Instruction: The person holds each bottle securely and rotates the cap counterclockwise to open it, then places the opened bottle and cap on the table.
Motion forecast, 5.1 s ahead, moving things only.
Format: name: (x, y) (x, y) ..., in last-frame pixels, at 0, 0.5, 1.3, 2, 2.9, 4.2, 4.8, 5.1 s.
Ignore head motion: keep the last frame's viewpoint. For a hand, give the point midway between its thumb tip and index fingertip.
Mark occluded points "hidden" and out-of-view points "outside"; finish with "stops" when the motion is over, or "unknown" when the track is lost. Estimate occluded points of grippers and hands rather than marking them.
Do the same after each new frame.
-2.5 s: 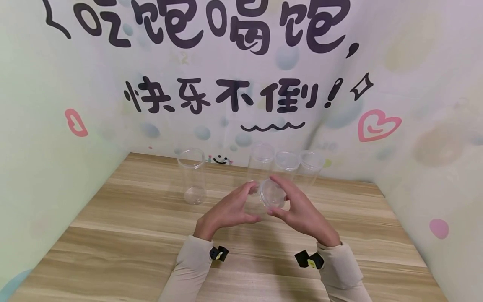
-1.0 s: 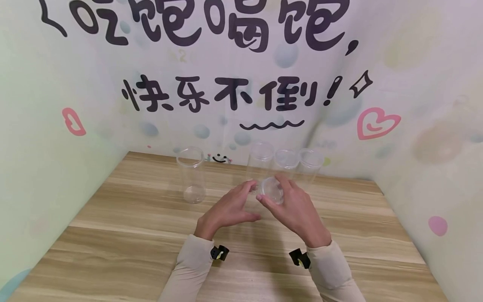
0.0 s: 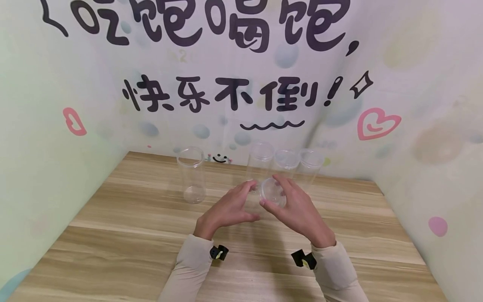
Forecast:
clear plastic bottle: (254, 201) (254, 200) (249, 190) (242, 183) (233, 179) (227, 177) stops
clear round bottle cap: (273, 191) (274, 191) (283, 192) (287, 195) (287, 200) (284, 209) (283, 215) (285, 218)
left hand: (258, 200) (257, 198) (250, 188) (241, 178) (233, 175) (225, 174) stops
right hand: (266, 187) (268, 187) (275, 187) (279, 192) (282, 200) (279, 206) (279, 210) (281, 212)

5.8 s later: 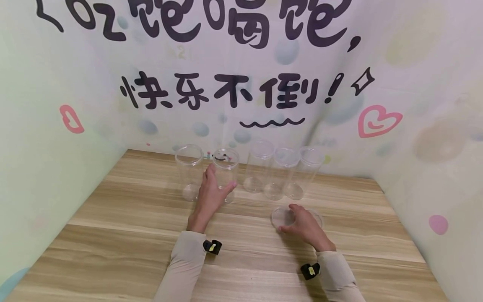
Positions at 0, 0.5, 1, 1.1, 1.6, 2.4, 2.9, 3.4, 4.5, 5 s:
clear plastic bottle: (257, 166) (257, 166) (257, 166) (257, 166) (257, 166) (257, 166) (259, 165) (259, 168) (262, 185) (260, 187)
clear round bottle cap: (261, 148) (261, 148) (261, 148) (261, 148) (261, 148) (261, 148) (262, 149) (263, 153) (271, 173) (271, 174)
left hand: (223, 173) (223, 173) (222, 183) (221, 186) (245, 196) (257, 170) (256, 162) (258, 167) (263, 182) (261, 184)

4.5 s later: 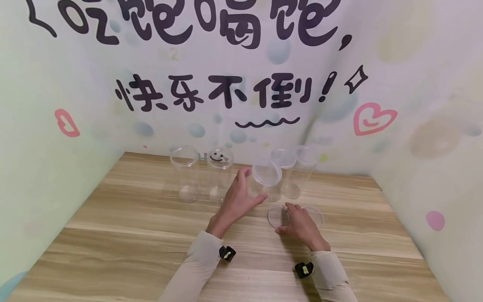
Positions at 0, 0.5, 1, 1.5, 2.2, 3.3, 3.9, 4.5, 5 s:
clear plastic bottle: (257, 185) (255, 186) (258, 193) (261, 203) (258, 206) (255, 209) (255, 212) stops
clear round bottle cap: (266, 173) (266, 174) (271, 181) (279, 193) (280, 198) (277, 202) (277, 206) (281, 203) (281, 205)
left hand: (258, 182) (256, 184) (262, 191) (264, 201) (265, 205) (262, 212) stops
right hand: (281, 216) (279, 216) (281, 203) (276, 194) (274, 195) (269, 199) (267, 207) (276, 194) (273, 197)

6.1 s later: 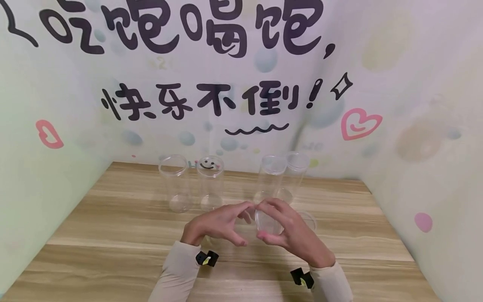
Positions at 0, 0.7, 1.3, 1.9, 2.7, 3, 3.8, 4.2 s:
clear plastic bottle: (247, 223) (249, 216) (249, 215) (247, 217) (247, 214) (247, 214) (248, 212) (247, 208)
left hand: (253, 227) (254, 215) (253, 216) (252, 219) (252, 215) (252, 215) (253, 212) (252, 207)
right hand: (254, 220) (267, 204) (263, 208) (260, 213) (262, 213) (262, 214) (266, 214) (268, 212)

